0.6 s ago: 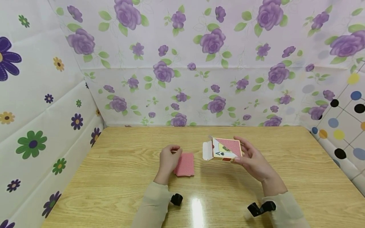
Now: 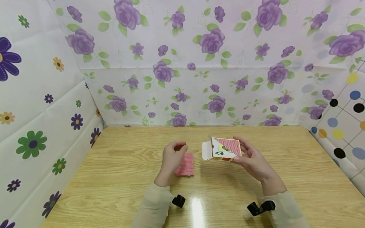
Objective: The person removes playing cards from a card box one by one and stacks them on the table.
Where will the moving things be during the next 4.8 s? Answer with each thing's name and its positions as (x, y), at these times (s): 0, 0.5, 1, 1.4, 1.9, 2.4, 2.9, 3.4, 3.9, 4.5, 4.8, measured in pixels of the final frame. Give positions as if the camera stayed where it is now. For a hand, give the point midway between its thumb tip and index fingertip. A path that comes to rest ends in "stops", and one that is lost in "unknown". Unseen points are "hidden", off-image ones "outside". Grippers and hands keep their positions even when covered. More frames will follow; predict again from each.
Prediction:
left hand: (185, 144) (188, 143) (193, 144) (196, 145) (198, 146) (200, 147) (202, 149) (203, 150) stops

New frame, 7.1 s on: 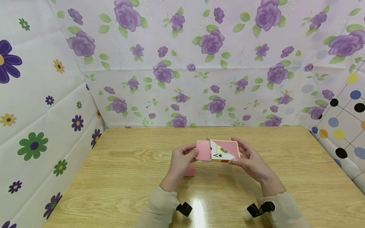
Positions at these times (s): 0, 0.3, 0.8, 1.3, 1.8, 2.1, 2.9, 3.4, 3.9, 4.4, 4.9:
red-backed playing card: (204, 150) (203, 150) (202, 149) (201, 148) (200, 148) (199, 148) (197, 149) (193, 152) (188, 154) (186, 155) (185, 156)
left hand: (196, 147) (194, 146) (192, 145) (190, 144) (187, 143) (186, 143) (183, 142) (181, 141) stops

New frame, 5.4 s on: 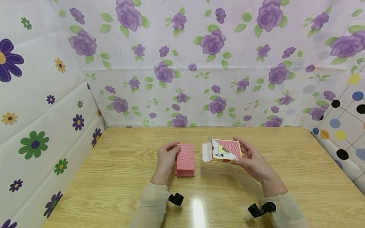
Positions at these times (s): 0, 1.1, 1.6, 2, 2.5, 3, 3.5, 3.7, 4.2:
red-backed playing card: (185, 157) (185, 160) (185, 162) (185, 163) stops
left hand: (178, 143) (178, 148) (177, 150) stops

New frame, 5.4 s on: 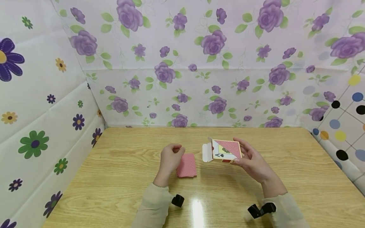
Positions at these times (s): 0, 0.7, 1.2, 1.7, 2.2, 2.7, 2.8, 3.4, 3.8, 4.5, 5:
left hand: (181, 146) (186, 145) (190, 145) (193, 146) (199, 147) (201, 149) (201, 149) (203, 151) (205, 152) stops

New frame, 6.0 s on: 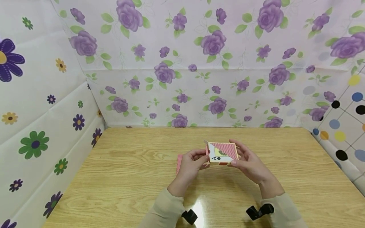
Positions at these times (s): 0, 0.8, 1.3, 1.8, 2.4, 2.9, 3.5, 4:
left hand: (206, 153) (203, 152) (201, 150) (200, 150) (199, 149) (197, 148) (196, 147) (193, 146)

